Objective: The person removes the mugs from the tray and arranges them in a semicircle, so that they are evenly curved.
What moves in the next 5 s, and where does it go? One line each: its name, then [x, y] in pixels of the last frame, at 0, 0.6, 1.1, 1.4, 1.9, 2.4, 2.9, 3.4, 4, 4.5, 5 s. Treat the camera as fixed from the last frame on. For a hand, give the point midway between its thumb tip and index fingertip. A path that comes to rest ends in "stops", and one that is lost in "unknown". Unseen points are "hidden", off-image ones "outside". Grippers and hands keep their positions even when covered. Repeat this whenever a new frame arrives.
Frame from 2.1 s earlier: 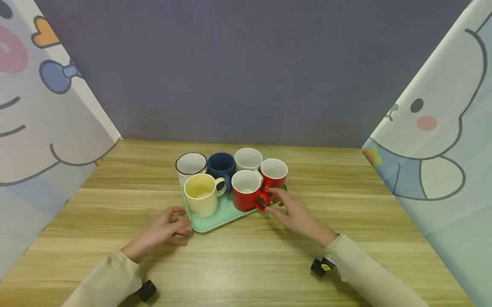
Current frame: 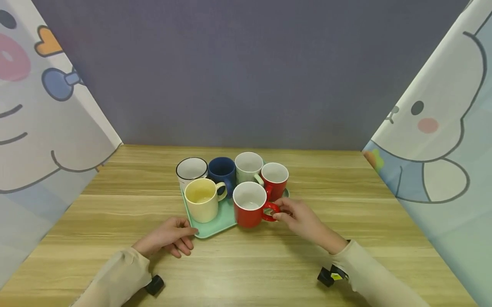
red mug with white interior: [250, 205] [282, 182] [312, 171] [319, 171] [314, 178] [310, 182] [309, 183] stops
right hand: [274, 217] [309, 201] [338, 192] [345, 191] [338, 194] [332, 196] [331, 197] [329, 193] [337, 182] [312, 188] [276, 200]

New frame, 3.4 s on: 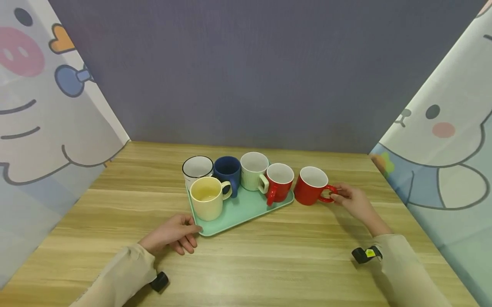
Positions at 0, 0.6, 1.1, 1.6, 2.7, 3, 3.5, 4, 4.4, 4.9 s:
red mug with white interior: [280, 182] [280, 182] [280, 182] [280, 182] [280, 183] [280, 184] [281, 185] [282, 184] [290, 179] [298, 168]
right hand: [335, 195] [342, 184] [317, 190] [280, 201] [282, 207] [289, 207] [298, 200] [302, 198] [311, 195] [321, 186]

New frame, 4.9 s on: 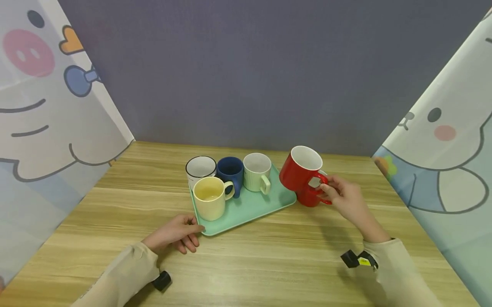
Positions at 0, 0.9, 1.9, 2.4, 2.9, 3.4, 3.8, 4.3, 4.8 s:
red mug with white interior: [301, 169] [335, 149] [335, 164] [330, 171] [329, 174] stops
right hand: [323, 187] [354, 169] [351, 182] [347, 188] [344, 191] [345, 192] [353, 180] [329, 176] [288, 184]

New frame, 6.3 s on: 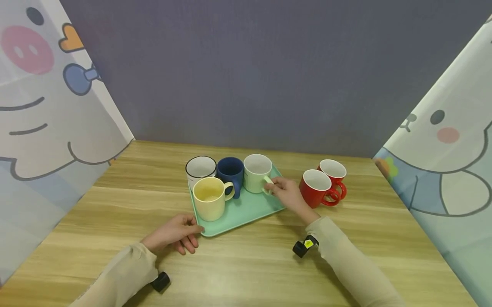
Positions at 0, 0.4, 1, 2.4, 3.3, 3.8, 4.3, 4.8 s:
pale green mug: [257, 173] [258, 174] [262, 172] [322, 140] [360, 146] [372, 156] [363, 171] [361, 180]
right hand: [267, 188] [271, 186] [277, 182] [343, 153] [380, 160] [391, 170] [381, 183] [374, 192]

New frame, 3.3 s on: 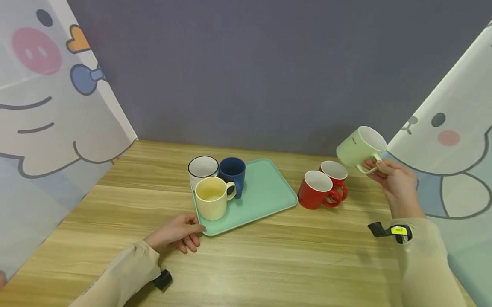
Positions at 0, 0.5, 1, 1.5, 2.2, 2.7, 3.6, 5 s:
pale green mug: [361, 148] [373, 157] [364, 172] [362, 181] stops
right hand: [381, 162] [392, 171] [381, 184] [375, 193] [372, 199] [381, 188] [287, 193] [240, 192]

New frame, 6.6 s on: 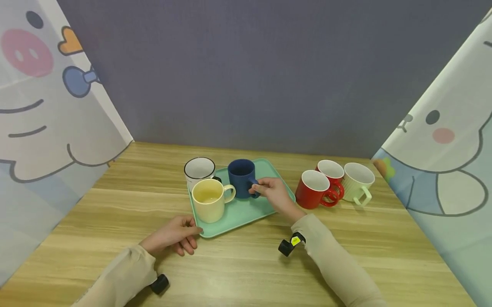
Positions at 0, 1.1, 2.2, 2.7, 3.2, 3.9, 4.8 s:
dark blue mug: [241, 178] [288, 153] [369, 156] [397, 167] [392, 180] [387, 196] [383, 197]
right hand: [251, 188] [301, 164] [386, 169] [412, 181] unknown

